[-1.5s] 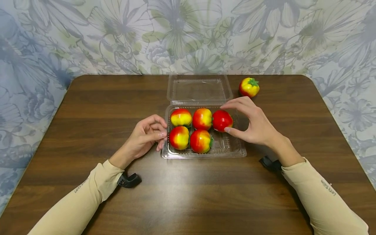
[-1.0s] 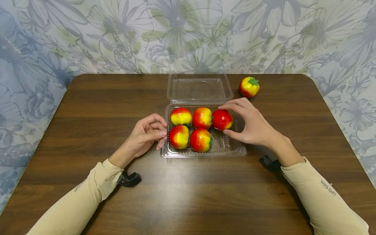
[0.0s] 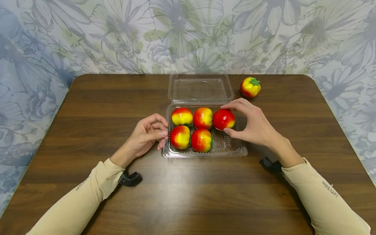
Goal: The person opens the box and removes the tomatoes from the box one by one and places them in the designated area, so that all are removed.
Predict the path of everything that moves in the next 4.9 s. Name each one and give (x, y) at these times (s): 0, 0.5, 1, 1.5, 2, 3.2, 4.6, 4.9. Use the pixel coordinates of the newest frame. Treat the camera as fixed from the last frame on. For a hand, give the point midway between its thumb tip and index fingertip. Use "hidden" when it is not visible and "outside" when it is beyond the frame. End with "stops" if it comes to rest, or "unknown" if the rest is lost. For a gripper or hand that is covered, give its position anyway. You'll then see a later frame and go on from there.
red and yellow tomato: (224, 120) (227, 115) (230, 110) (233, 108) (234, 106) (249, 97) (280, 85) (284, 84)
right hand: (224, 120) (229, 114) (232, 109) (233, 106) (236, 103) (249, 92) (279, 79) (282, 79)

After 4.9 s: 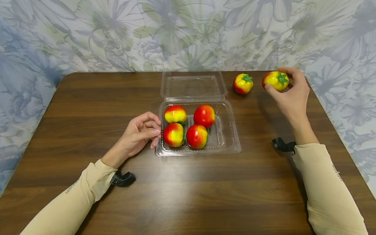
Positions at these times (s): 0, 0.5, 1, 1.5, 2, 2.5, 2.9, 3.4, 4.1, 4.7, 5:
right hand: (274, 76) (273, 73) (275, 75) (275, 77) (275, 78) (278, 74) (280, 72) (272, 69) (246, 77) (230, 92) (227, 94)

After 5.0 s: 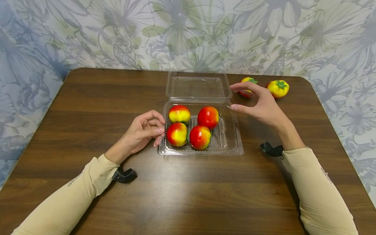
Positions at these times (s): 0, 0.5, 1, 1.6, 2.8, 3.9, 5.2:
red and yellow tomato: (208, 117) (208, 117) (208, 117) (208, 118) (210, 117) (216, 104) (225, 97)
right hand: (233, 96) (224, 105) (217, 112) (212, 118) (212, 117) (219, 104) (226, 95)

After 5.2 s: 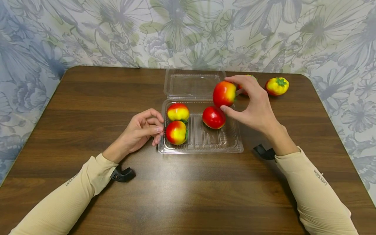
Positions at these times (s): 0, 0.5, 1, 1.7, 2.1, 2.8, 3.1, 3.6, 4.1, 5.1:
red and yellow tomato: (224, 95) (229, 92) (231, 92) (234, 92) (235, 92) (240, 89) (252, 80) (276, 72) (292, 71) (309, 78)
right hand: (225, 93) (227, 90) (230, 90) (232, 89) (230, 90) (236, 86) (250, 76) (274, 66) (293, 64) (311, 70)

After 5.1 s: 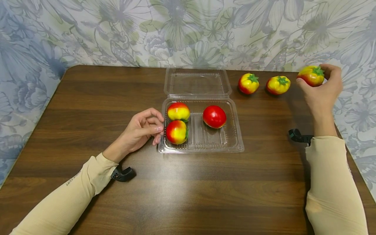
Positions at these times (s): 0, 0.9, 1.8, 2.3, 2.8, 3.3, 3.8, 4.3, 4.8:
red and yellow tomato: (311, 76) (305, 87) stops
right hand: (313, 69) (307, 80) (307, 81) (309, 78) (310, 74) (299, 69) (284, 67) (270, 69) (250, 78)

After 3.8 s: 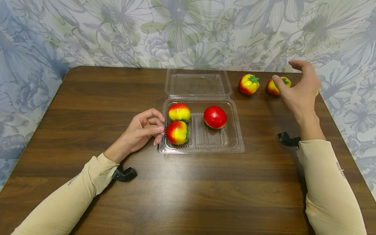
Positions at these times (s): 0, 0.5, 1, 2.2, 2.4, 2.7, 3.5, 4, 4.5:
right hand: (285, 68) (270, 70) (250, 79) (234, 91) (233, 93) (229, 97) (217, 113) (214, 119) (211, 123)

